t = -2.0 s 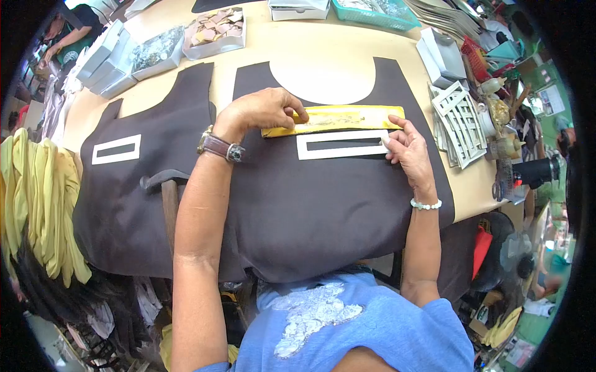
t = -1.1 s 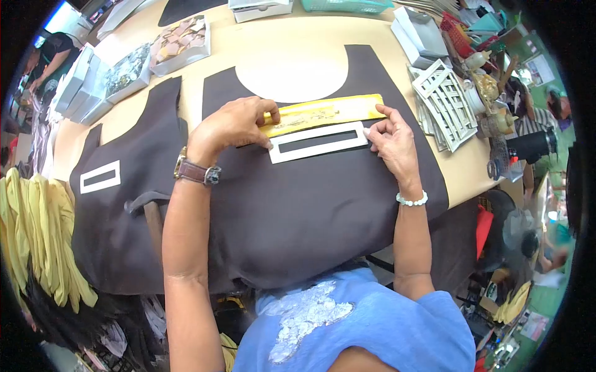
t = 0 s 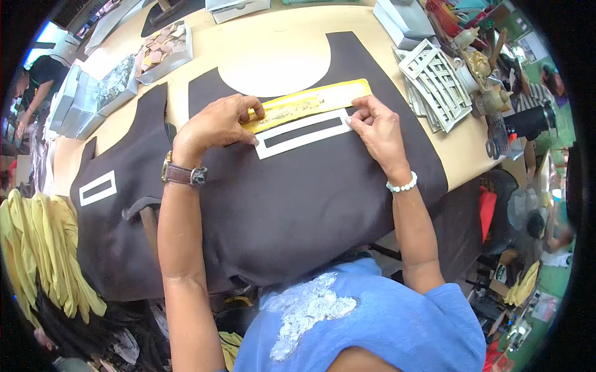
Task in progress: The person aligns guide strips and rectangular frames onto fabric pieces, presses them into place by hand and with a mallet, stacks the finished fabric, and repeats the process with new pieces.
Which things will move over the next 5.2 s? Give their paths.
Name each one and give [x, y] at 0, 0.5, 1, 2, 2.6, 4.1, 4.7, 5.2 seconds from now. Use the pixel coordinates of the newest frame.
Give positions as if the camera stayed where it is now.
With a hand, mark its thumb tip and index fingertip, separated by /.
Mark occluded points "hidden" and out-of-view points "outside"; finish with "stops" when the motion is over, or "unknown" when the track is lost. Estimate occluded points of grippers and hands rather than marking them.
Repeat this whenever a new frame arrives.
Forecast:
yellow guide strip: [305, 103] [305, 103] [305, 103] [305, 103] [293, 97] [278, 34] stops
white rectangular frame: [304, 133] [305, 134] [304, 136] [304, 136] [304, 136] hidden [65, 215] [93, 196]
dark brown fabric panel: [315, 175] [315, 175] [315, 175] [315, 175] [315, 175] [157, 371] [142, 266] [148, 233]
left hand: [254, 144]/[257, 116] [250, 163]/[264, 149] [243, 168]/[264, 146] [240, 171]/[261, 144] [241, 170]/[216, 144] unknown
right hand: [352, 119]/[355, 103] [364, 127]/[354, 112] [283, 151]/[270, 126] [327, 151]/[317, 128] [317, 109]/[307, 91] unknown

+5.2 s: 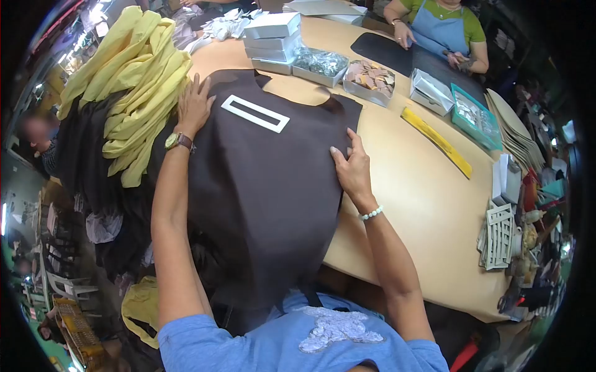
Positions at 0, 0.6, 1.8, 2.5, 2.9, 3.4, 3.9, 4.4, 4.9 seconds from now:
dark brown fabric panel: [264, 181] [270, 178] [265, 177] [270, 168] stops
wooden-handled hammer: hidden hidden hidden [396, 186] [298, 186] [304, 190] stops
dark brown fabric panel: hidden hidden hidden hidden hidden hidden [442, 355] [443, 357] [540, 295]
left hand: [213, 95]/[207, 78] [231, 98]/[219, 86] [302, 129]/[279, 105] unknown
right hand: [335, 149]/[350, 131] [336, 151]/[338, 138] [331, 174]/[331, 135] [431, 169]/[447, 149] [326, 160]/[329, 136] [388, 269]/[409, 248] [454, 310]/[465, 313] [460, 323]/[457, 321] [545, 273]/[544, 245]

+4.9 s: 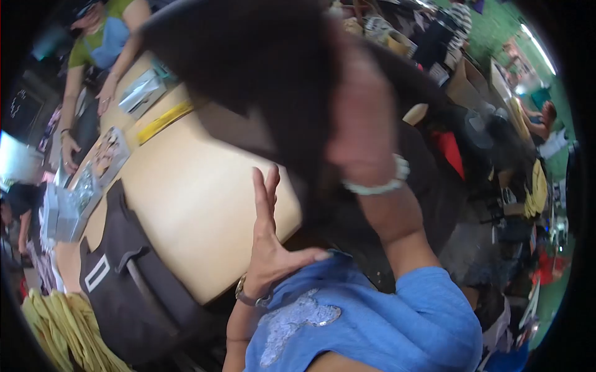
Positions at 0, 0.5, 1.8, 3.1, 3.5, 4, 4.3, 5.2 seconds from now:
yellow guide strip: [168, 119] hidden [170, 117] [237, 182] [232, 181] [227, 176] stops
dark brown fabric panel: [284, 102] [227, 179] [240, 210] [269, 210] stops
left hand: [329, 253]/[255, 171] [190, 226]/[175, 211] [281, 252]/[260, 215] [218, 229]/[187, 212] [202, 232]/[169, 228] [204, 231]/[177, 222] [206, 232]/[183, 221] [204, 232]/[183, 220]
right hand: [335, 32]/[287, 25] [198, 152]/[204, 121] [194, 119]/[192, 104] [277, 154]/[278, 130] [280, 151]/[277, 134] [283, 149]/[279, 133] [284, 149]/[279, 134] [280, 153]/[277, 140]

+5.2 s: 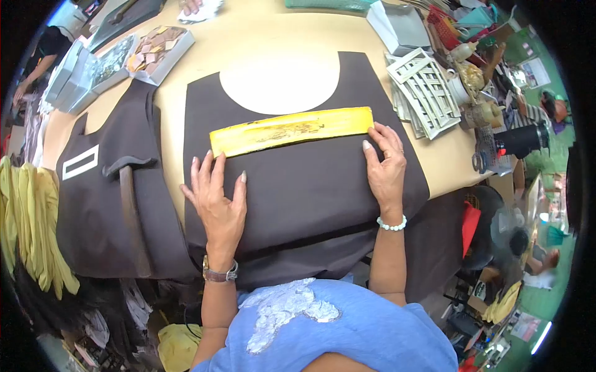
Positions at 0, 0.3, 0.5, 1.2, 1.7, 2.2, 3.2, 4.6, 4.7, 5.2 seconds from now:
right hand: [367, 145]/[371, 130] [367, 145]/[370, 131] [366, 145]/[369, 131] [363, 146]/[368, 129] [362, 146]/[368, 129] [363, 146]/[368, 128] [362, 146]/[369, 129] [346, 150]/[363, 124] stops

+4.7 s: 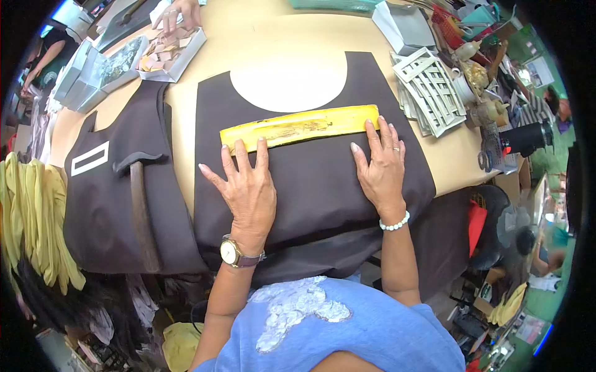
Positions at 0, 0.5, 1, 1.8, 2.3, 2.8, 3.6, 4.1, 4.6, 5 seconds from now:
white rectangular frame: hidden hidden hidden hidden hidden hidden [415, 61] [414, 64] [413, 61] [407, 51]
left hand: [257, 167]/[260, 139] [258, 167]/[260, 139] [267, 156]/[268, 141] [260, 128]/[275, 127] [276, 147]/[271, 151] [285, 150]/[278, 125] stops
right hand: [355, 147]/[370, 121] [354, 146]/[371, 122] [353, 134]/[366, 123] [453, 114]/[453, 107] [399, 71]/[410, 68] [400, 64]/[408, 57] [399, 79]/[418, 81] [416, 80]/[420, 80] [400, 78]/[418, 81] [397, 76]/[414, 74]

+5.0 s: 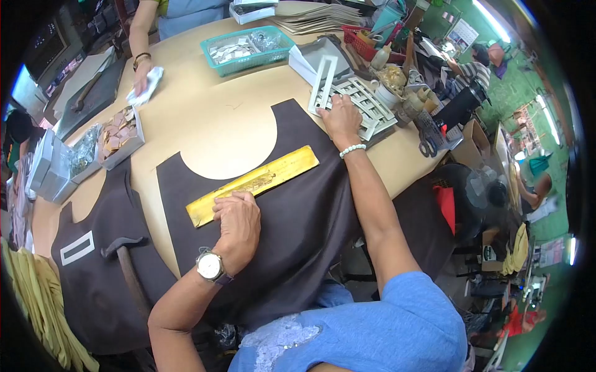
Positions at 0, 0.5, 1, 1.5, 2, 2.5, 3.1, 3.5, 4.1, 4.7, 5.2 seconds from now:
white rectangular frame: [322, 86] [316, 83] [334, 62] [362, 70] [328, 66] [335, 75] [334, 79] [265, 184] [266, 205] stops
left hand: [239, 208]/[233, 191] [239, 207]/[232, 191] [239, 208]/[232, 191] [238, 207]/[232, 192] [240, 207]/[231, 190] [239, 206]/[230, 190] [243, 203]/[234, 205] [210, 197]/[217, 185] [216, 216]/[221, 189] [222, 217]/[221, 189] [222, 217]/[223, 187]
right hand: [319, 111]/[334, 103] [317, 104]/[327, 100] [342, 90]/[345, 89] [352, 92]/[348, 94] [338, 87]/[341, 85] [338, 85]/[336, 88] [354, 74]/[341, 69] [303, 168]/[297, 144] [291, 182]/[288, 161] [297, 182]/[301, 158] [303, 186]/[307, 164]

